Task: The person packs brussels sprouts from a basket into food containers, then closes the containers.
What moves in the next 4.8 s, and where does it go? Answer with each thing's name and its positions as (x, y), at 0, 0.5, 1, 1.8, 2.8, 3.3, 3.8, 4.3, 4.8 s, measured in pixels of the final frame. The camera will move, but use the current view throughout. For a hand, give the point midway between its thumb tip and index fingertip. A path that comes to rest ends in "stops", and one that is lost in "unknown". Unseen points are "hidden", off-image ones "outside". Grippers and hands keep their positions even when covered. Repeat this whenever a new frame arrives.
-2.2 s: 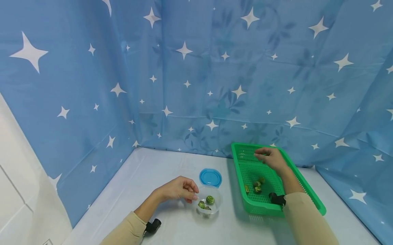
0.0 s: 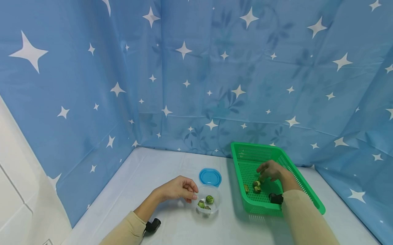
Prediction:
light green brussels sprout: (261, 179) (261, 179) (261, 180) (261, 179) (256, 166) (253, 158) (247, 146) (241, 139) (234, 137)
right hand: (262, 175) (263, 179) (265, 179) (265, 180) (258, 165) (256, 157) (251, 146) (245, 140) (239, 138)

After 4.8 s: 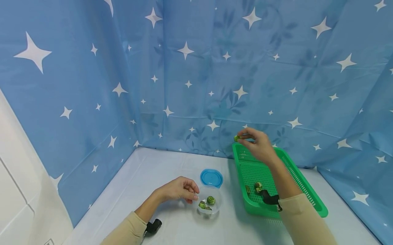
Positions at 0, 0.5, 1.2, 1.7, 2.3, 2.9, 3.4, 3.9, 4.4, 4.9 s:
light green brussels sprout: (236, 138) (232, 142) (228, 150) (228, 155) (227, 159) (221, 166) (219, 171) (217, 177) (216, 185) (216, 190)
right hand: (241, 139) (236, 144) (233, 153) (233, 158) (231, 161) (226, 168) (222, 172) (220, 178) (218, 186) (218, 191)

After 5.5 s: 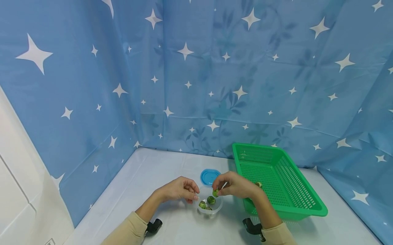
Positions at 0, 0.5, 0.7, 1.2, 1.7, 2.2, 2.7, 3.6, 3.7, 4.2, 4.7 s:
light green brussels sprout: (216, 193) (217, 198) (217, 199) (217, 200) (214, 207) stops
right hand: (218, 194) (219, 199) (220, 200) (220, 201) (219, 200) (216, 190) (220, 166) (232, 147) (234, 145) (241, 142) (247, 142)

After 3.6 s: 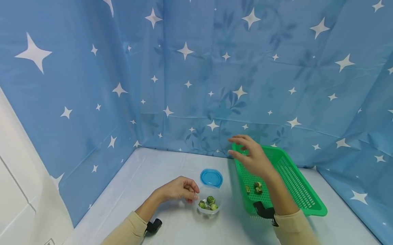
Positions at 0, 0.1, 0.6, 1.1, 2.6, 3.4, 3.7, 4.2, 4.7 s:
right hand: (232, 147) (234, 145) (241, 142) (247, 141) (251, 181) (251, 187) (251, 188) (251, 189) (250, 184)

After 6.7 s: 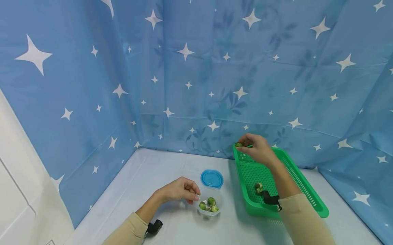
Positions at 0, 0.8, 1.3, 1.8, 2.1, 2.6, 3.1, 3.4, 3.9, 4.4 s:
green brussels sprout: (239, 145) (233, 147) (233, 151) (232, 157) (232, 159) (225, 163) (220, 170) (218, 175) (216, 182) (215, 187)
right hand: (241, 147) (236, 148) (236, 153) (236, 159) (235, 161) (229, 165) (223, 173) (220, 178) (219, 185) (218, 189)

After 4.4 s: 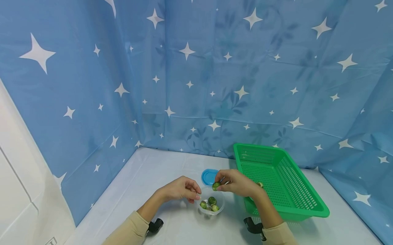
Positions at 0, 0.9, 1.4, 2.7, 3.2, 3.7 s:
green brussels sprout: (216, 186) (215, 193) (213, 193) (206, 197) stops
right hand: (219, 188) (218, 195) (216, 195) (220, 179) (227, 167) (236, 160)

